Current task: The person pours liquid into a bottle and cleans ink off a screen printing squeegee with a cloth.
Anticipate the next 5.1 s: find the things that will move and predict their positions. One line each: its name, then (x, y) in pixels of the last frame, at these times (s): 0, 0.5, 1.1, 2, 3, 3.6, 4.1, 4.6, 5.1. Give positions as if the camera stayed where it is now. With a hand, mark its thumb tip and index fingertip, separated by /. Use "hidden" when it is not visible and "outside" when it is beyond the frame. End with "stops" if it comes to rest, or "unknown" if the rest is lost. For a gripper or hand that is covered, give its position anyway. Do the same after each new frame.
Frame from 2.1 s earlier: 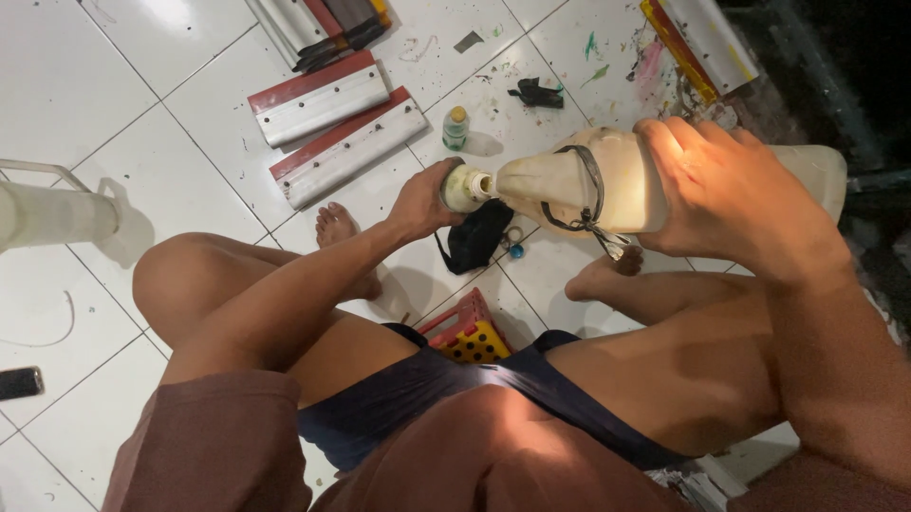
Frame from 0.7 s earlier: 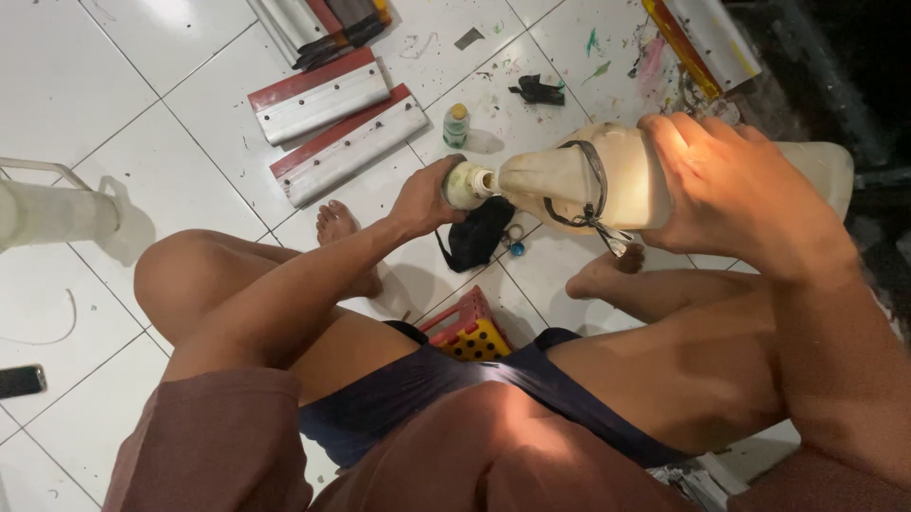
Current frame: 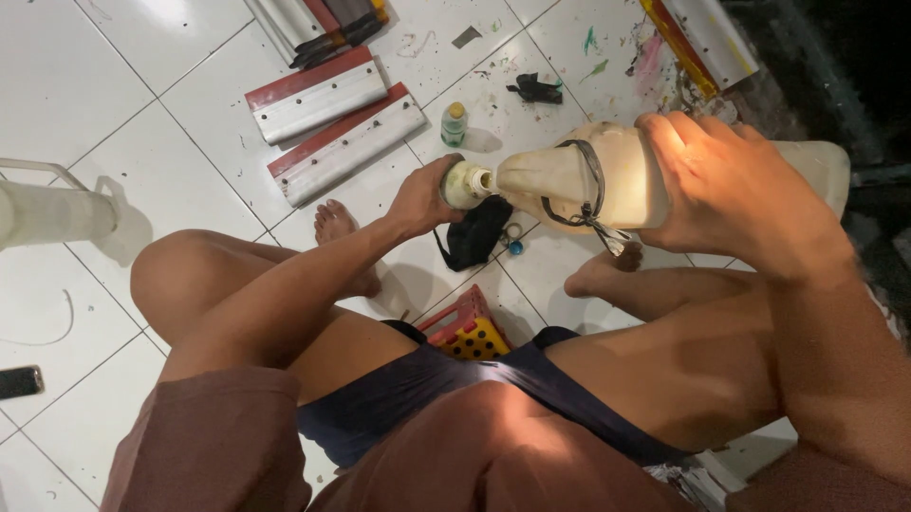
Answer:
right hand: (634, 225)/(655, 155) (644, 226)/(661, 158) (644, 226)/(655, 151) (642, 230)/(659, 159) (634, 249)/(657, 167) (649, 227)/(660, 165) (642, 231)/(656, 162) (640, 228)/(658, 161) (633, 223)/(658, 162)

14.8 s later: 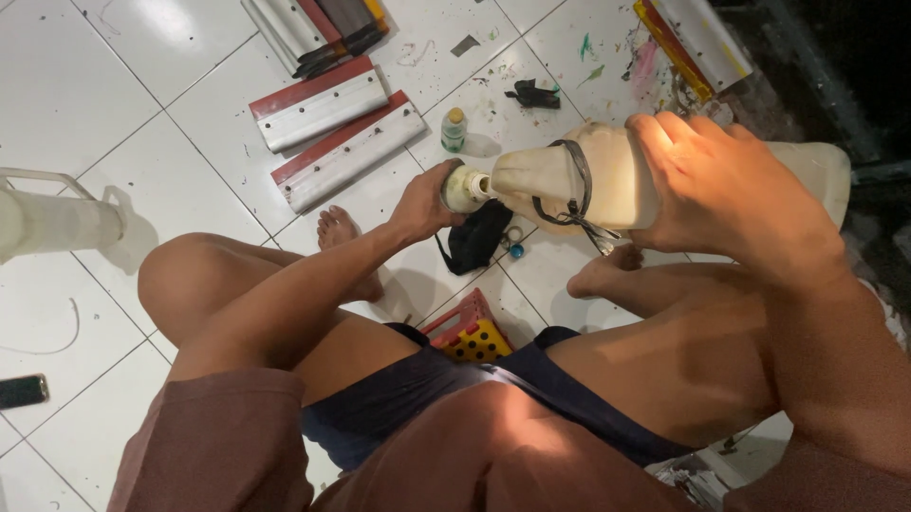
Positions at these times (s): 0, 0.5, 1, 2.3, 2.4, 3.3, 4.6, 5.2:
large translucent plastic jerry can: (655, 178) (655, 179) (655, 179) (653, 178) (656, 175) (678, 86) (585, 88) (585, 88)
stained white plastic bottle: (465, 188) (465, 189) (468, 183) (475, 173) (474, 168) (460, 141) (398, 48) (428, 18)
left hand: (463, 222)/(463, 168) (463, 222)/(464, 171) (468, 217)/(467, 165) (475, 209)/(474, 152) (477, 204)/(472, 142) (466, 179)/(453, 110) (412, 92)/(387, 28) (448, 82)/outside
right hand: (637, 234)/(653, 158) (636, 242)/(652, 157) (640, 238)/(667, 161) (661, 228)/(674, 120) (660, 227)/(671, 113) (692, 106)/(741, 42) (568, 181)/(577, 176) (509, 233)/(513, 219)

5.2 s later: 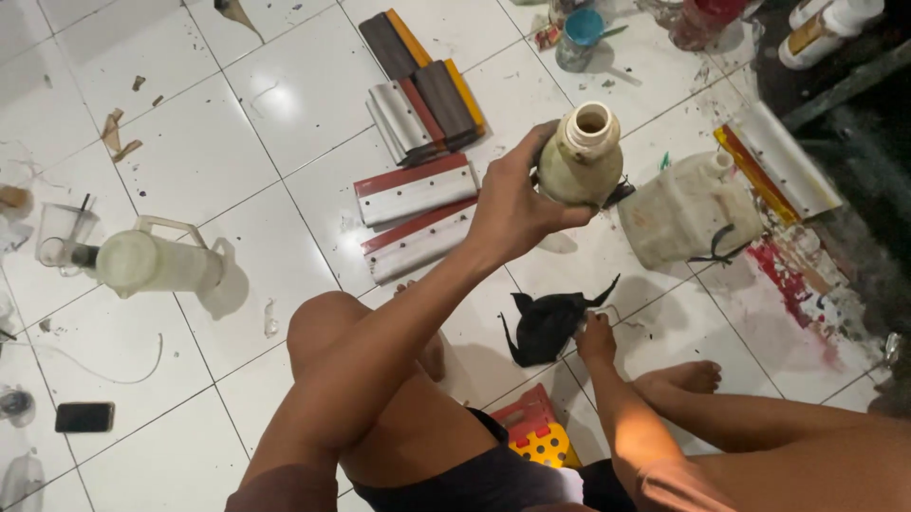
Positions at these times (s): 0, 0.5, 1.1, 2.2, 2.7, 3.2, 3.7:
stained white plastic bottle: (581, 159) (562, 157) (563, 160) (583, 165) (583, 161) stops
left hand: (590, 212)/(568, 125) (573, 212)/(552, 124) (566, 208)/(562, 136) (592, 210)/(584, 137) stops
right hand: (579, 330)/(585, 316) (620, 244)/(634, 233) (714, 157)/(743, 143) (706, 158)/(732, 165) (723, 156)/(729, 148) (729, 149)/(749, 151) (712, 159)/(734, 161)

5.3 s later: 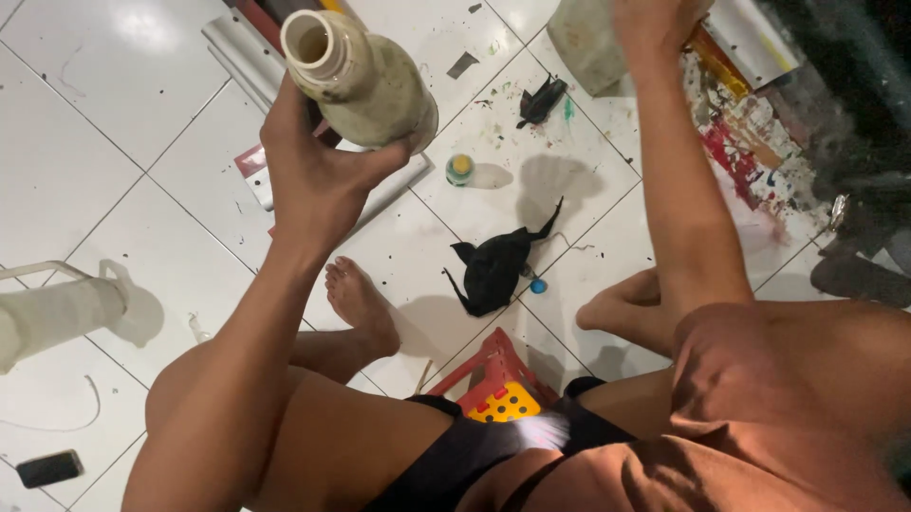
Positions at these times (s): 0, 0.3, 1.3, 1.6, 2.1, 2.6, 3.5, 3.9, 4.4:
large translucent plastic jerry can: hidden (618, 46) (618, 46) (618, 46) (618, 46) (605, 2) (524, 15) stops
stained white plastic bottle: (367, 85) (322, 68) (385, 92) (402, 82) (405, 70) (407, 83) (359, 87) (369, 129) (457, 167)
small clear bottle with yellow cap: (460, 171) (460, 171) (662, 169) (654, 168) (646, 182) stops
blue bottle cap: (538, 286) (538, 286) (538, 286) (538, 286) (538, 286) (538, 286) (538, 286) (554, 249) (618, 102)
left hand: (408, 137)/(353, 71) (370, 125)/(307, 89) (420, 141)/(366, 99) (436, 131)/(384, 84) (436, 125)/(396, 51) (436, 135)/(390, 42) (394, 143)/(341, 47) (406, 181)/(350, 103) (482, 218)/(439, 129)

